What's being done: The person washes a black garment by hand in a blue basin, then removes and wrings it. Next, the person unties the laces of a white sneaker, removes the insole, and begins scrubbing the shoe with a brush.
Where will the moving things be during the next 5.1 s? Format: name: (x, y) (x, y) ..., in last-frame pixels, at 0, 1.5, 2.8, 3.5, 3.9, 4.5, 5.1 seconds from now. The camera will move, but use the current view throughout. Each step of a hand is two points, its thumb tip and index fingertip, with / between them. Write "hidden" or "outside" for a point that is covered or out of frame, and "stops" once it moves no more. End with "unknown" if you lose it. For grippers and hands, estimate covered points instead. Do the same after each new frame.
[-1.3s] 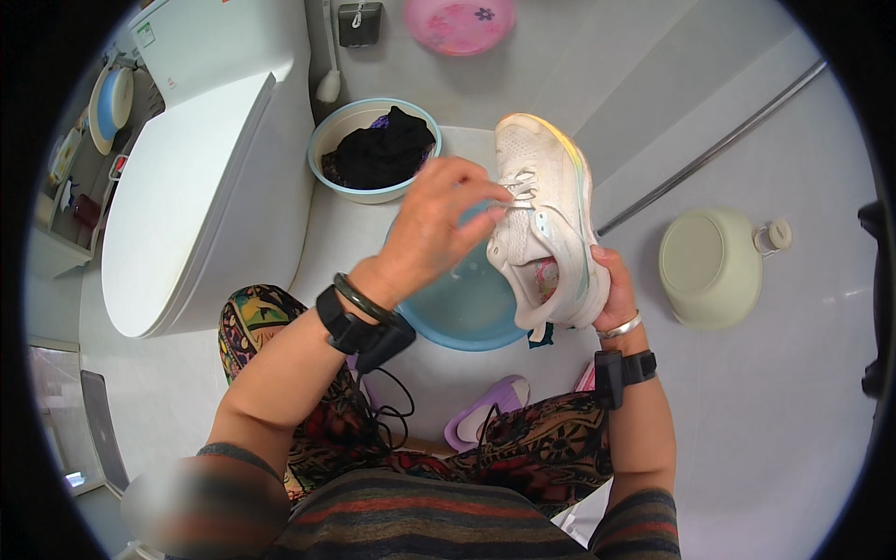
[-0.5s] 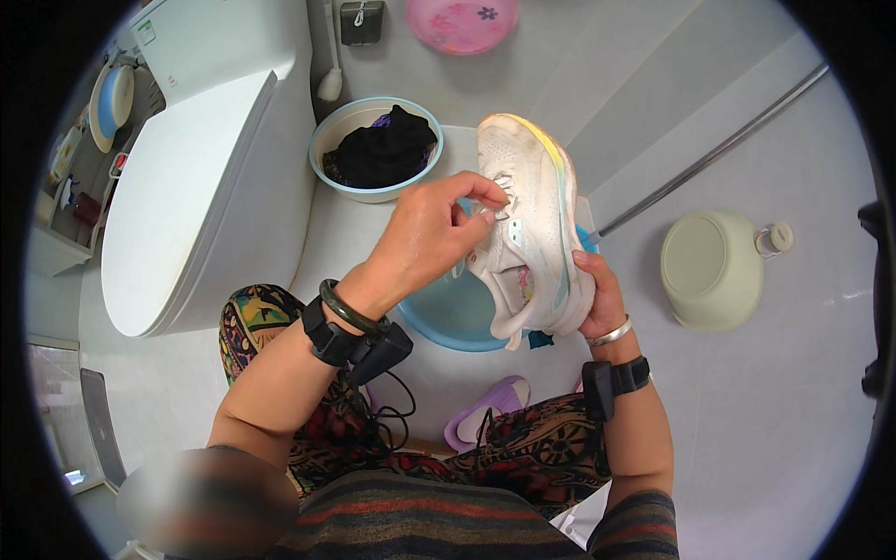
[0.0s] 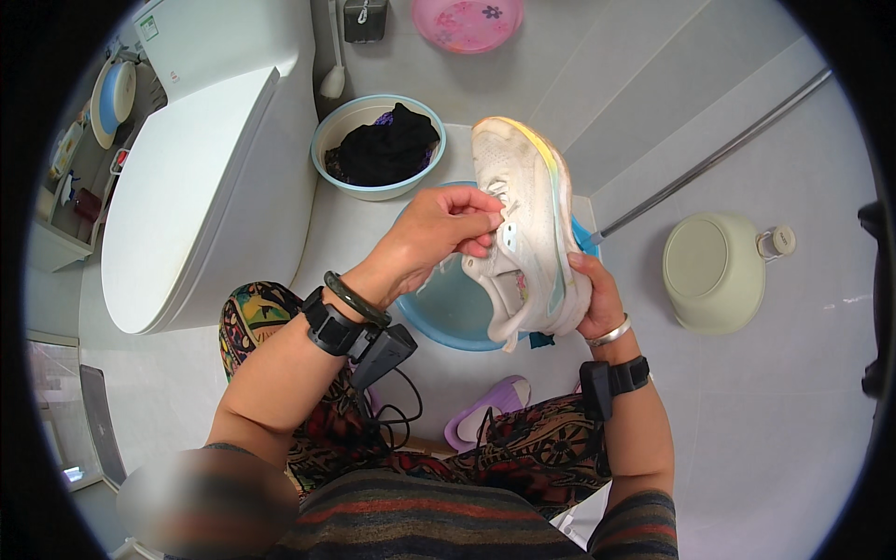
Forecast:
white shoelace: (498, 204) (494, 190) (481, 203) (484, 229) (496, 255) (483, 206) (497, 211)
left hand: (498, 219)/(503, 213) (484, 226)/(480, 213) (481, 181)/(480, 187) (479, 224)/(477, 215) (492, 243)/(495, 234) (462, 186)/(456, 189) (477, 194)/(481, 185)

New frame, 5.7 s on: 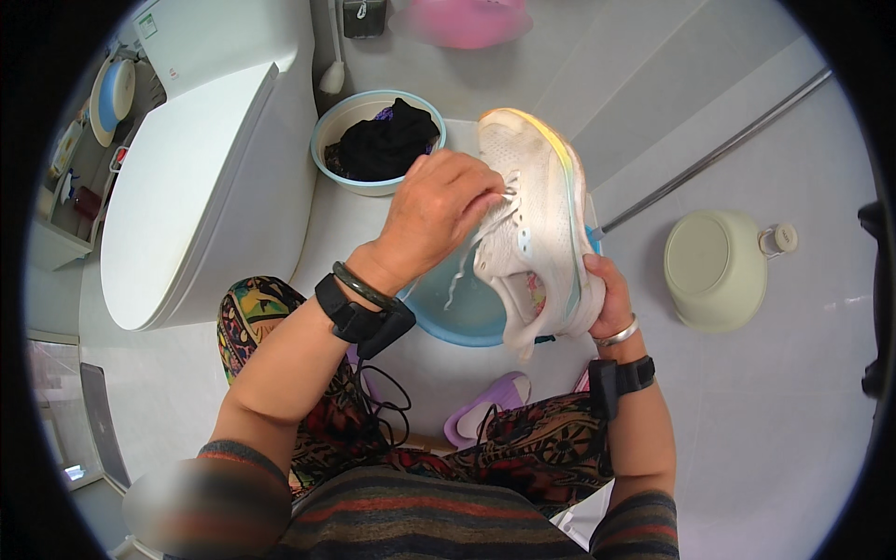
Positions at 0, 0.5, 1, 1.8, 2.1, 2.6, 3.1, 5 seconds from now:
white sneaker: (538, 227) (588, 220) (544, 230) (543, 229) (532, 233) stops
white shoelace: (497, 214) (529, 199) (515, 207) (514, 204) (503, 208) (510, 205) (501, 209) (488, 221)
left hand: (492, 197)/(493, 186) (386, 149)/(387, 144) (503, 213)/(512, 196) (507, 214)/(510, 197) (503, 214)/(501, 202) (503, 210)/(503, 203) (489, 214)/(498, 207) (481, 220)/(488, 208)
right hand: (588, 255)/(551, 234) (633, 251)/(600, 235) (595, 255)/(563, 236) (595, 257)/(559, 237) (582, 256)/(545, 239) stops

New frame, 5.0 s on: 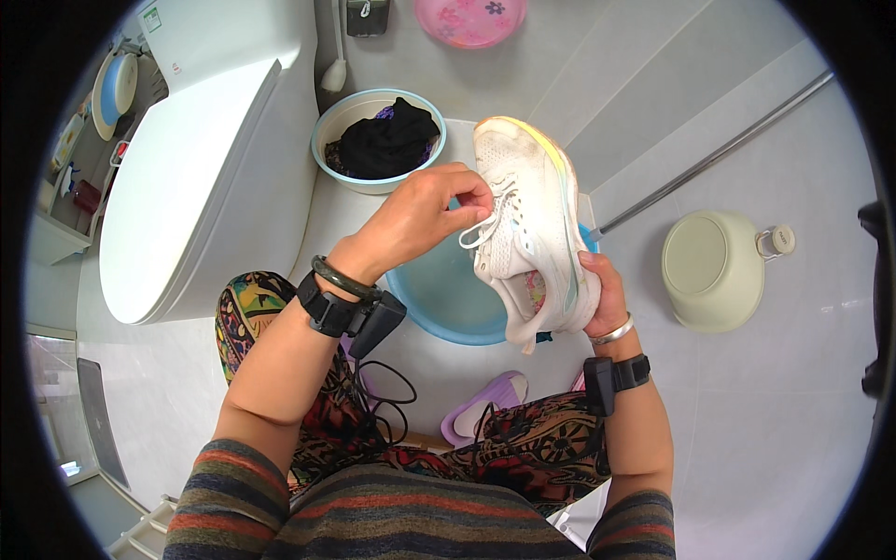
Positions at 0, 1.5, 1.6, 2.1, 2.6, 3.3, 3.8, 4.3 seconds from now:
white sneaker: (535, 231) (539, 225) (537, 225) (532, 228) (519, 231) (554, 221) (507, 237) (512, 234)
white shoelace: (489, 218) (482, 224) (490, 217) (484, 223) (470, 246) (487, 226) (469, 229) (473, 223)
left hand: (482, 217)/(489, 205) (483, 215)/(468, 227) (487, 212)/(469, 223) (487, 221)/(465, 231) (474, 238)/(456, 246) (488, 207)/(476, 209) (465, 233)/(456, 231) (465, 229)/(460, 224)
right hand: (586, 251)/(550, 239) (586, 254)/(554, 223) (585, 254)/(552, 223) (579, 255)/(550, 225) (565, 260)/(548, 226) (595, 254)/(566, 222) (546, 269)/(539, 229) (545, 259)/(534, 231)

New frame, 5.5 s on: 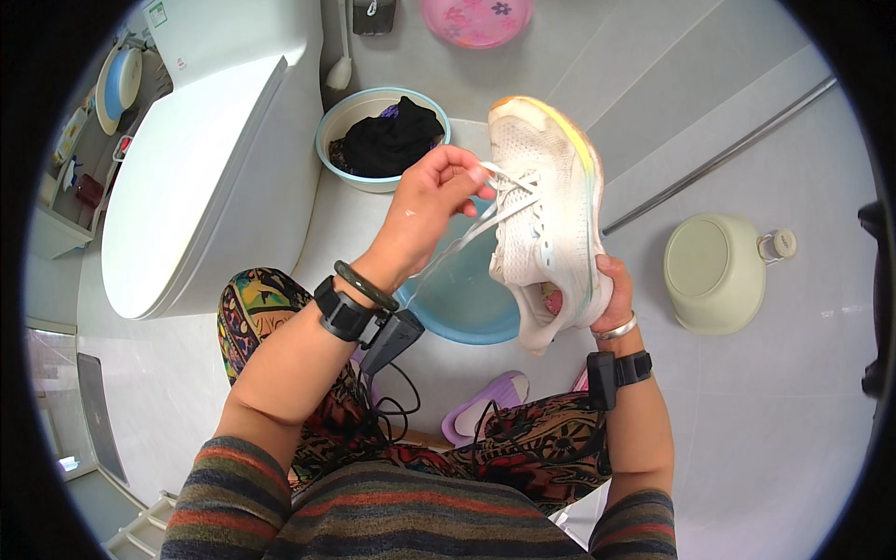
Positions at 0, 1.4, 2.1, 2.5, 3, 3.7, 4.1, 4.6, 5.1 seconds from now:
white sneaker: (549, 221) (533, 232) (539, 234) (543, 233) (533, 239) (529, 237) (529, 237) (530, 236) (521, 239)
white shoelace: (501, 204) (503, 213) (497, 207) (485, 215) (499, 207) (491, 210) (504, 207) stops
left hand: (479, 173)/(479, 174) (492, 211)/(500, 197) (465, 190)/(473, 174) (460, 189)/(457, 185) (481, 205)/(485, 191) (501, 215)/(498, 200) (505, 218)/(501, 208) (503, 210)/(515, 205) (499, 209)/(504, 206)
right hand: (598, 256)/(561, 229) (584, 258)/(549, 232) (587, 257)/(555, 233) (590, 256)/(558, 232) (579, 258)/(549, 236) (576, 255)/(542, 236) (576, 256)/(542, 233) (579, 257)/(544, 236) (569, 263)/(534, 241)

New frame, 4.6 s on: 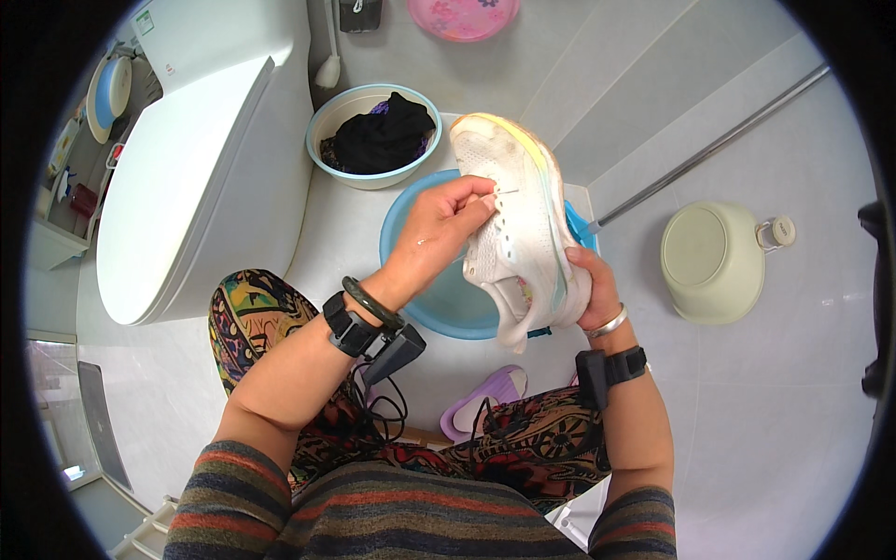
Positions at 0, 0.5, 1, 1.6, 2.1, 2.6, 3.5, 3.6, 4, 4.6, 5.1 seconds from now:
white sneaker: (521, 228) (511, 231) (513, 235) (513, 231) (505, 235) (543, 233) (515, 235) (518, 235) (525, 270) (521, 252) (517, 253)
white shoelace: (493, 197) (488, 198) (480, 205) (493, 205) (483, 206) (477, 223) (460, 205) (464, 212) (399, 151) (462, 242) (483, 223)
left hand: (491, 201)/(503, 196) (486, 201)/(492, 198) (483, 211)/(482, 202) (492, 212)/(498, 204) (481, 205)/(491, 201) (420, 197)/(419, 187) (466, 207)/(461, 203) (465, 197)/(459, 196) (215, 78)/(247, 53) (473, 206)/(463, 205) (488, 212)/(466, 229)
right hand: (572, 248)/(535, 227) (560, 254)/(525, 233) (564, 260)/(529, 232) (559, 267)/(534, 235) (556, 273)/(528, 237) (598, 257)/(560, 234) (561, 261)/(538, 231) (560, 260)/(541, 232) (545, 269)/(545, 254) (555, 261)/(535, 246) (546, 261)/(533, 242)

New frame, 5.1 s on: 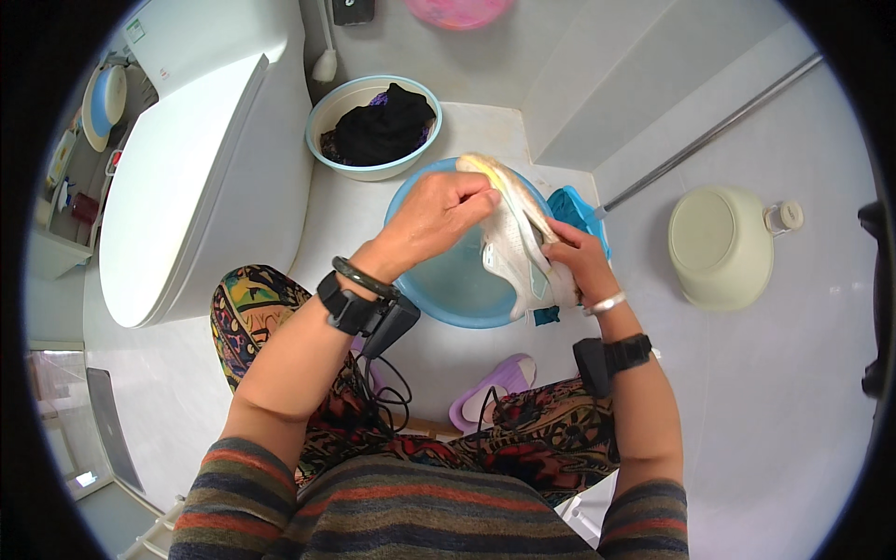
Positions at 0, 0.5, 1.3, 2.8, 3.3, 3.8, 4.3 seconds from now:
white shoelace: (484, 207) (443, 205) (461, 190) (479, 197) (456, 177) (456, 181) (452, 251)
left hand: (488, 196)/(467, 215) (442, 140)/(436, 156) (478, 208)/(477, 208) (482, 212)/(473, 199) (478, 189)/(474, 187) (479, 185)/(475, 180) (432, 131)/(445, 111)
right hand: (550, 245)/(537, 226) (570, 235)/(542, 233) (583, 236)/(550, 229) (568, 240)/(535, 228) (565, 239)/(534, 226) (558, 244)/(529, 234) (555, 241)/(531, 234)

